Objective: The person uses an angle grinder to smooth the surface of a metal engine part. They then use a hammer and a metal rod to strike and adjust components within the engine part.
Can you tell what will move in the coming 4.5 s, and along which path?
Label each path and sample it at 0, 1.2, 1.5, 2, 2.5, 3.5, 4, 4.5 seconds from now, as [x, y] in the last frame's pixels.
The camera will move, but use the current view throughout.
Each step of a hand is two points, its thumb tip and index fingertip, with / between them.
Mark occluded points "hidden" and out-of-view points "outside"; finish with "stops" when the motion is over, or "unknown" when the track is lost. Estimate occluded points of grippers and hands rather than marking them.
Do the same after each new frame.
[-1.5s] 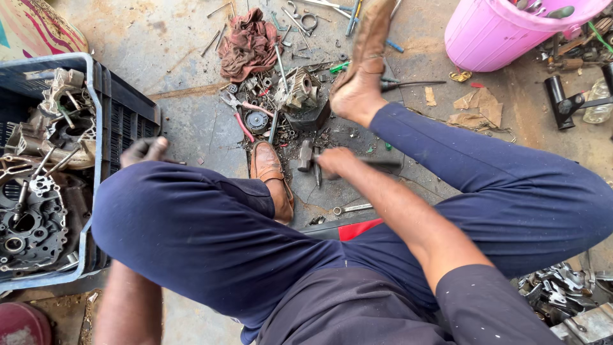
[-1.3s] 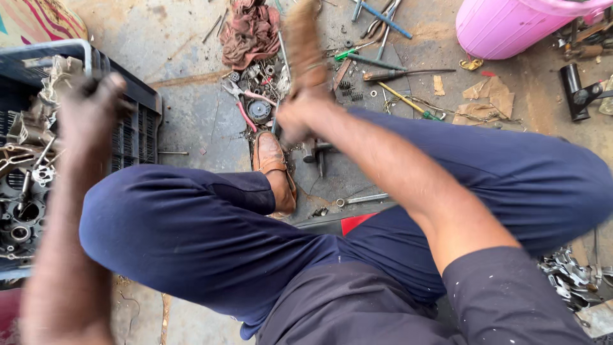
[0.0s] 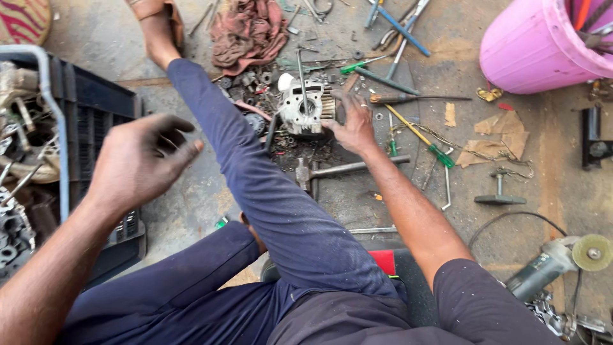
angle grinder: [554, 263] [592, 255] [577, 276] [523, 232] [377, 184] [386, 171] [379, 171] [370, 162]
metal engine cylinder head: [306, 103] [306, 103] [306, 103] [306, 103] [306, 103] [306, 103] [279, 130] [287, 128]
left hand: [199, 146]/[187, 131] [305, 132]/[284, 97] [281, 137]/[268, 113] [412, 269]/[417, 225] [393, 259]/[387, 224] [333, 236]/[330, 215] [299, 160]/[283, 115] [321, 165]/[285, 125]
right hand: [323, 124]/[335, 92] [548, 267]/[569, 278] [555, 272]/[582, 289] [493, 254]/[503, 225] [387, 208]/[388, 181] [425, 158]/[392, 171] [384, 180]/[390, 179] [374, 178]/[385, 171]

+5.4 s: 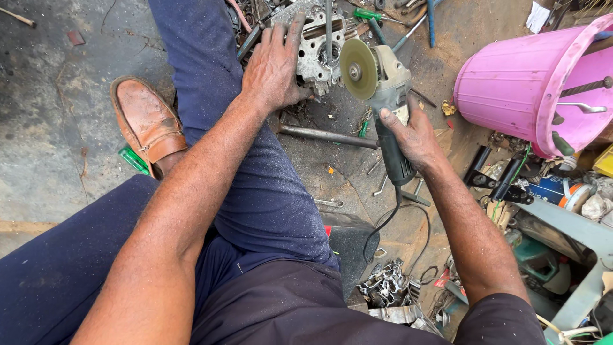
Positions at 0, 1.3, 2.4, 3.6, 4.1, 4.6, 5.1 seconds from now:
left hand: [304, 99]/[299, 14] [316, 104]/[297, 21] [309, 96]/[297, 21] stops
right hand: [381, 112]/[391, 95] [381, 104]/[397, 90] [382, 108]/[397, 94] [376, 123]/[390, 111] [370, 122]/[391, 104] stops

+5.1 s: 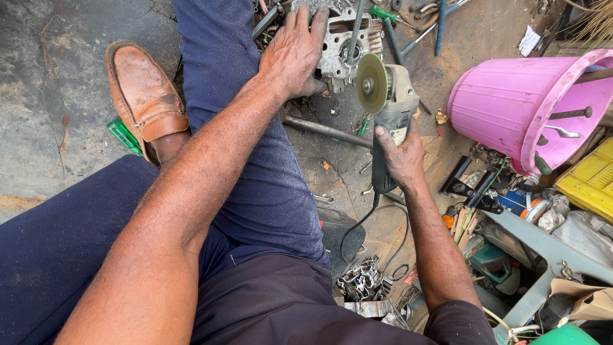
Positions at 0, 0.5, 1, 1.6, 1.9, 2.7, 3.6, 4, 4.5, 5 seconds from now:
left hand: [318, 95]/[322, 11] [316, 91]/[319, 23] [312, 87]/[316, 21] [309, 84]/[315, 22] [308, 83]/[315, 22] [309, 86]/[316, 20] [313, 88]/[315, 19] [311, 85]/[315, 19] stops
right hand: [377, 130]/[394, 116] [377, 126]/[395, 111] [376, 126]/[396, 109] [379, 125]/[394, 110] [380, 119]/[395, 104] [379, 120]/[394, 104] [376, 132]/[392, 119] stops

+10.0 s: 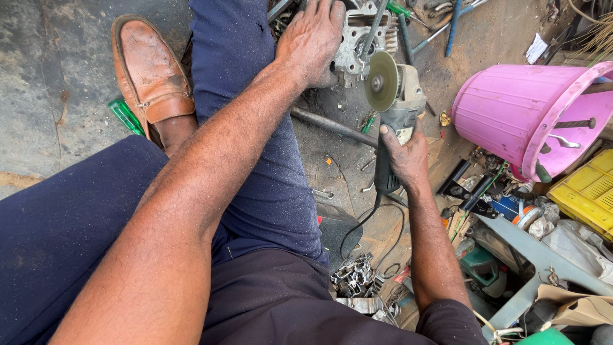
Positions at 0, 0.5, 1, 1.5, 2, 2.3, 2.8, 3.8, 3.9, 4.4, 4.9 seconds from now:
angle grinder: [397, 113] [399, 100] [399, 103] [398, 108] [396, 109] [395, 113] [396, 111] [396, 129] [400, 132] [398, 117] [399, 115]
left hand: [320, 74]/[335, 12] [322, 80]/[335, 14] [323, 82]/[334, 13] [319, 82]/[335, 13] [321, 80]/[336, 11] [322, 80]/[337, 12] [321, 76]/[337, 11] [328, 80]/[331, 10] [327, 78]/[330, 13] [327, 77]/[346, 9] [316, 70]/[349, 17]
right hand: [381, 128]/[400, 114] [385, 116]/[402, 104] [383, 121]/[403, 104] [383, 125]/[402, 112] [382, 125]/[397, 113] [381, 129]/[398, 118] [379, 127]/[400, 115] [384, 145]/[398, 133] [390, 148]/[401, 138] [388, 134]/[399, 125] [387, 132]/[399, 122]

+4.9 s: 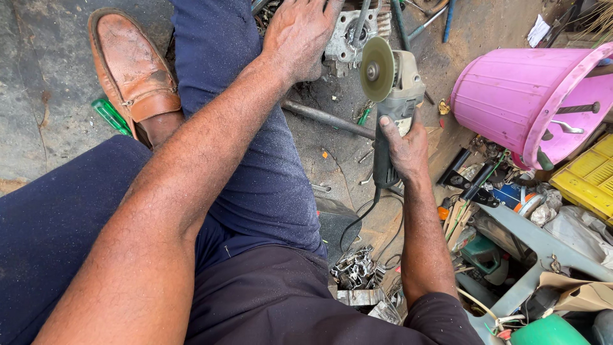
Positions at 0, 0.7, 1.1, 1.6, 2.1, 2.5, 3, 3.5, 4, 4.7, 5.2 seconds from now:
angle grinder: [395, 101] [391, 102] [409, 106] [398, 98] [396, 96] [394, 98] [393, 99] [389, 100] [390, 96] stops
left hand: [307, 59]/outside [318, 64]/outside [316, 67]/[336, 10] [310, 66]/[338, 4] [312, 56]/[338, 7] [315, 53]/[344, 2] [317, 62]/[344, 1] [318, 66]/outside [314, 50]/outside [316, 61]/outside [319, 70]/outside
right hand: [383, 119]/[396, 108] [379, 118]/[393, 105] [392, 124]/[414, 104] [386, 114]/[396, 105] [382, 113]/[394, 104] [379, 115]/[394, 105] [381, 115]/[391, 106] [375, 112]/[387, 99] stops

